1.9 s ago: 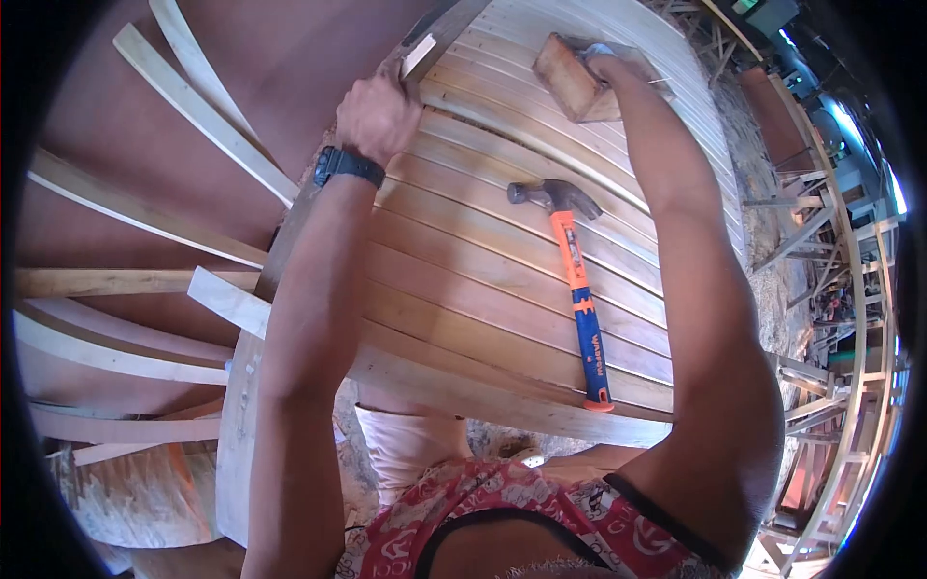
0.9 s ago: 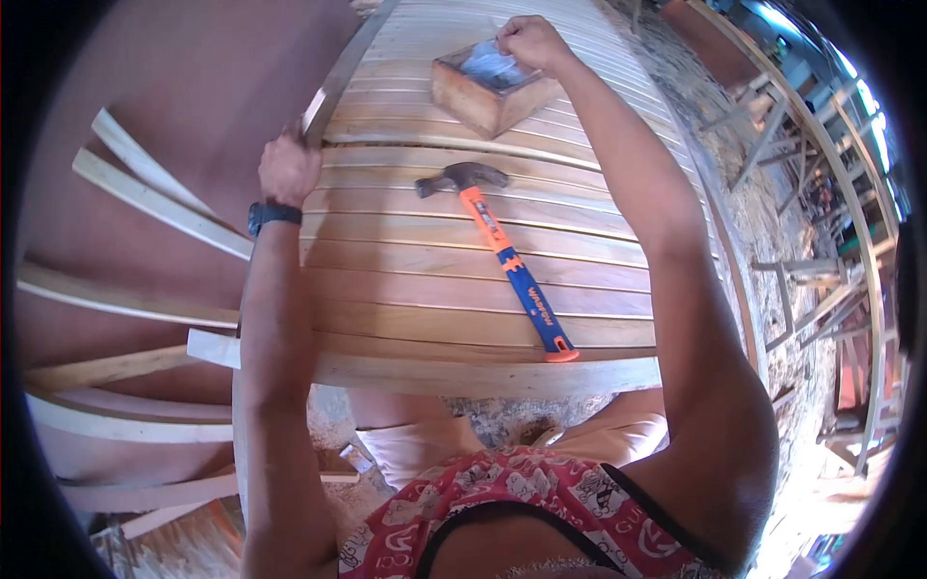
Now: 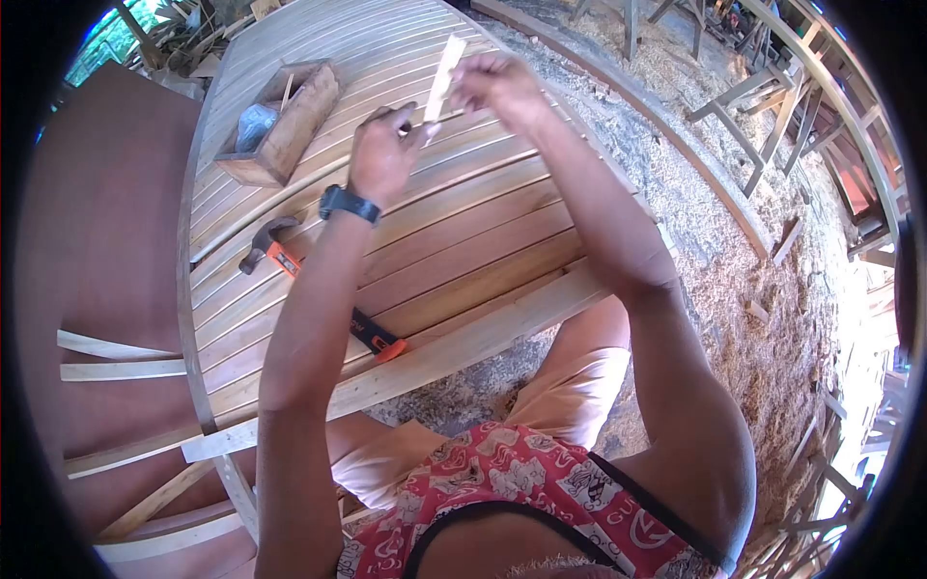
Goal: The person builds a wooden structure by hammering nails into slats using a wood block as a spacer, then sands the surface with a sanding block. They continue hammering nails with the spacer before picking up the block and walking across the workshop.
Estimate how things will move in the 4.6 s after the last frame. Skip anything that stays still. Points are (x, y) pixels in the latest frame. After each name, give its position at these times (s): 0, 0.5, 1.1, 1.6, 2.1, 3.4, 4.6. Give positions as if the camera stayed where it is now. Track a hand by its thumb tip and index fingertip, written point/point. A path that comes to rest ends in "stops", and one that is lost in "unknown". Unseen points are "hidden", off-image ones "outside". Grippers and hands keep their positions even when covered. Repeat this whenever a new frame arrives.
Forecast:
orange and blue claw hammer: (295, 269) (295, 269) (295, 269) (295, 269) (295, 269) (295, 269) (659, 132)
thin pale wooden spacer: (443, 80) (524, 71) (518, 69) stops
left hand: (428, 127)/(419, 114) (335, 189)/(308, 173) (335, 182)/(323, 170) (431, 139)/(422, 124) (500, 117)/(482, 107) (242, 148)/(245, 138) (533, 96)/(525, 95)
right hand: (452, 79)/(449, 77) (531, 66)/(526, 63) (526, 69)/(522, 62) (562, 77)/(557, 69) (539, 79)/(533, 78) (335, 278)/(334, 243) (652, 190)/(654, 185)

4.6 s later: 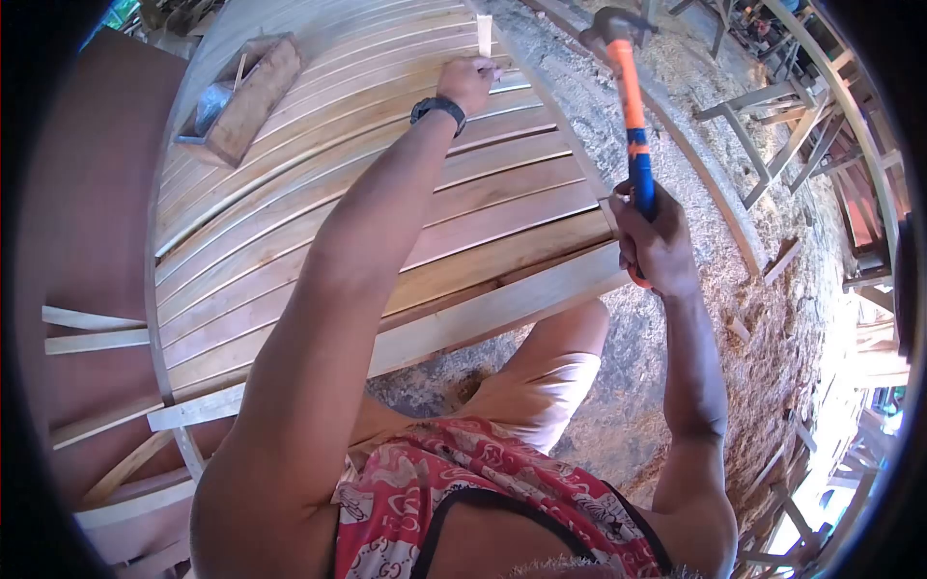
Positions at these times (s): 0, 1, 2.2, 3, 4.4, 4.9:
orange and blue claw hammer: (634, 130) (568, 106) (565, 101) (562, 112) (490, 249) (490, 249)
thin pale wooden spacer: (484, 36) (484, 36) (484, 36) (484, 36) (479, 42) (516, 16)
left hand: (502, 74)/(496, 72) (503, 77)/(499, 73) (468, 95)/(450, 88) (466, 96)/(450, 88) (445, 132)/(440, 114) (446, 127)/(436, 108)
right hand: (616, 201)/(623, 193) (590, 168)/(586, 109) (578, 158)/(581, 106) (571, 165)/(578, 112) (486, 48)/(494, 36) (497, 32)/(515, 50)

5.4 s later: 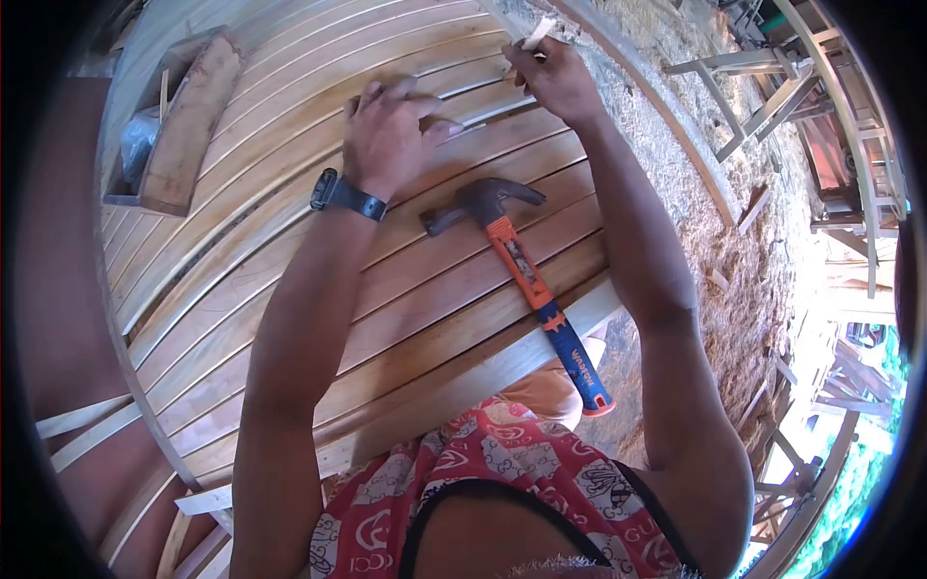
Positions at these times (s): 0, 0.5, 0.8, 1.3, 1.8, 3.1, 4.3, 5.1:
thin pale wooden spacer: (535, 39) (537, 32) (537, 33) (537, 32) (537, 30) (553, 34) (541, 70) (539, 65)
left hand: (451, 127)/(430, 102) (446, 131)/(428, 128) (408, 147)/(394, 138) (236, 257)/(219, 237) (229, 254)/(217, 237) (448, 131)/(450, 104) (468, 159)/(467, 125) (466, 159)/(465, 127)
right hand: (506, 55)/(513, 62) (514, 77)/(520, 68) (503, 66)/(509, 58) (504, 64)/(510, 63) (505, 70)/(505, 60) (558, 49)/(541, 42) (549, 87)/(530, 76) (544, 80)/(528, 67)

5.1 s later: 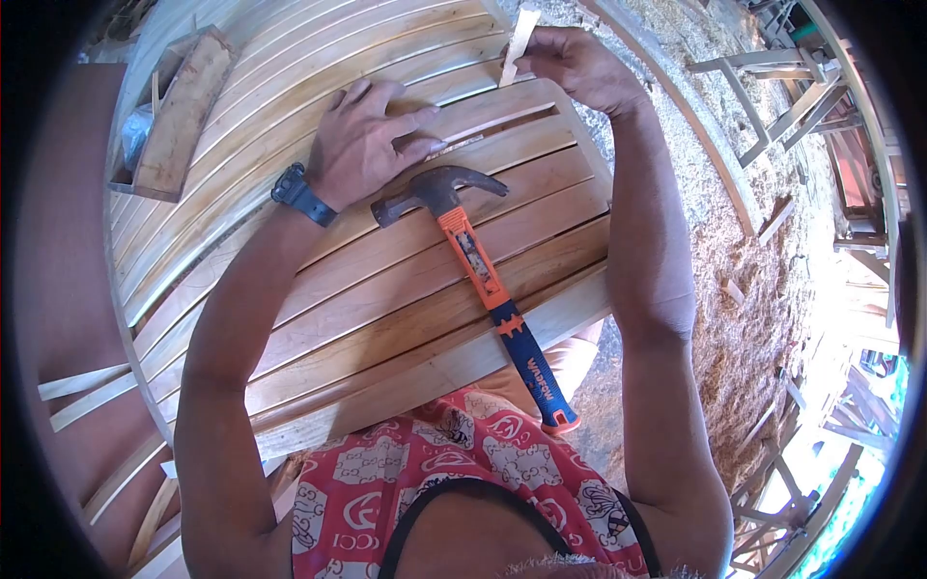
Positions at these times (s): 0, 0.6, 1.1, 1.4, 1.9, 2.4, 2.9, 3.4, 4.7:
thin pale wooden spacer: (519, 46) (547, 77) (548, 84) (546, 81) (543, 77) (543, 75) (572, 113) stops
left hand: (430, 147)/(430, 113) (424, 157)/(437, 121) (428, 181)/(442, 122) (435, 187)/(440, 120) (431, 180)/(440, 119) (434, 184)/(454, 145) (444, 182)/(458, 168) (467, 209)/(445, 168) (489, 206)/(492, 168)
right hand: (519, 62)/(505, 49) (551, 95)/(540, 89) (556, 103)/(539, 96) unknown

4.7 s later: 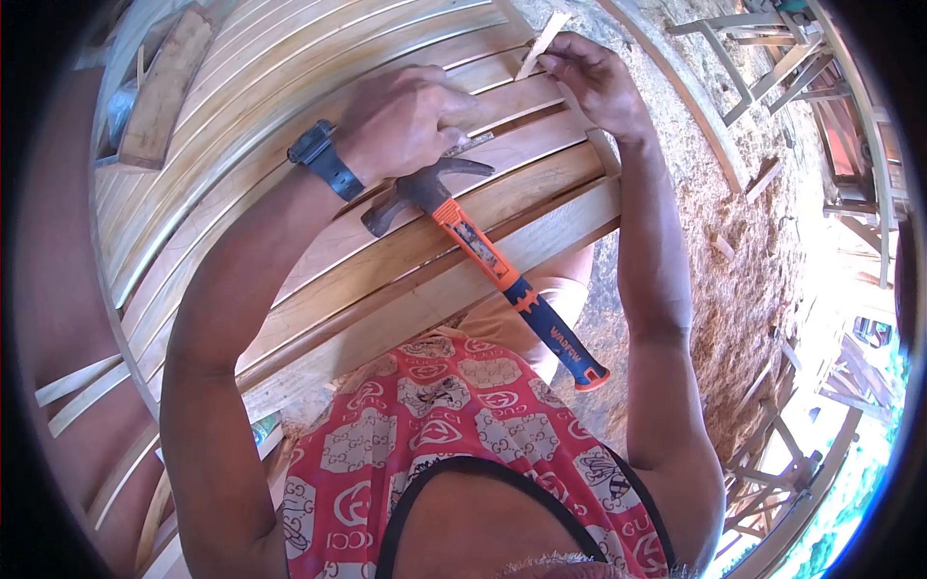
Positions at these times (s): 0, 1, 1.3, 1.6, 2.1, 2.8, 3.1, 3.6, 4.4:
thin pale wooden spacer: (542, 45) (566, 82) (565, 82) (565, 81) (578, 70) (594, 119) (590, 120) (590, 117) (642, 124)
left hand: (467, 130)/(469, 95) (502, 167)/(463, 129) (504, 158)/(472, 124) (496, 154)/(467, 131) (512, 139)/(508, 129) (529, 192)/(505, 158) (530, 187)/(508, 158) (523, 184)/(512, 145) (524, 182)/(508, 154)
right hand: (548, 61)/(536, 47) (567, 98)/(556, 89) (564, 96)/(556, 89) (565, 96)/(555, 88) (576, 87)/(567, 76) (587, 136)/(580, 126) (584, 133)/(577, 124) (586, 131)/(582, 112) (629, 140)/(626, 122)

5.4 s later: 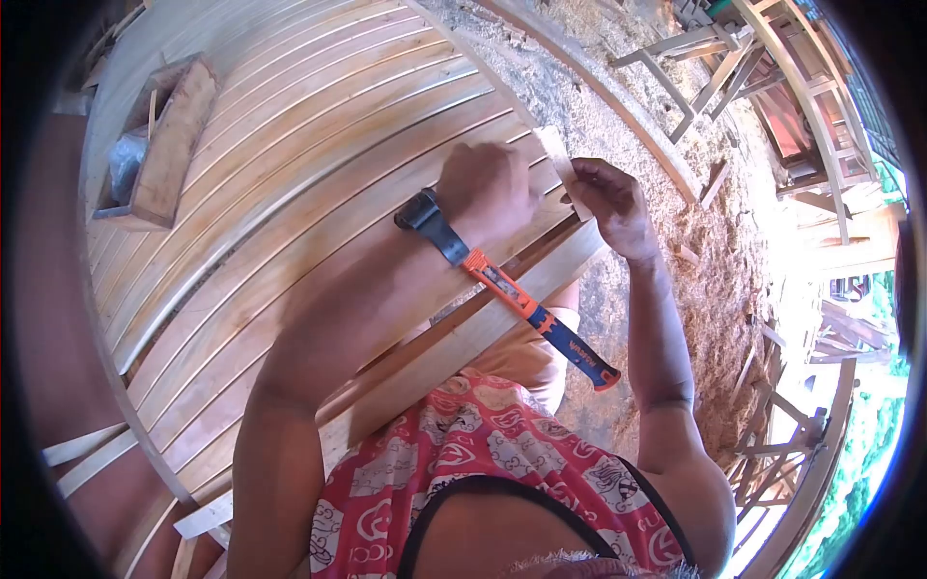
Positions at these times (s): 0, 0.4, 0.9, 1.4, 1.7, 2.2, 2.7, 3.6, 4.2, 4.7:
thin pale wooden spacer: (562, 168) (526, 137) (505, 31) (507, 38) (489, 41) (476, 43) (460, 42) (457, 48) (501, 13) (561, 34)
left hand: (530, 206)/(504, 193) (502, 123)/(501, 105) (432, 78)/(414, 67) (416, 98)/(412, 96) (413, 97)/(409, 97) (431, 111)/(413, 95) (433, 111)/(410, 96) (431, 112)/(408, 97) (425, 114)/(412, 97) (423, 103)/(414, 84)
right hand: (577, 182)/(568, 169) (552, 159)/(551, 138) (508, 31)/(497, 24) (494, 44)/(491, 45) (476, 55)/(478, 56) (467, 57)/(472, 50) (459, 63)/(462, 47) (492, 67)/(482, 50) (502, 18)/(493, 9) (555, 44)/(546, 40)

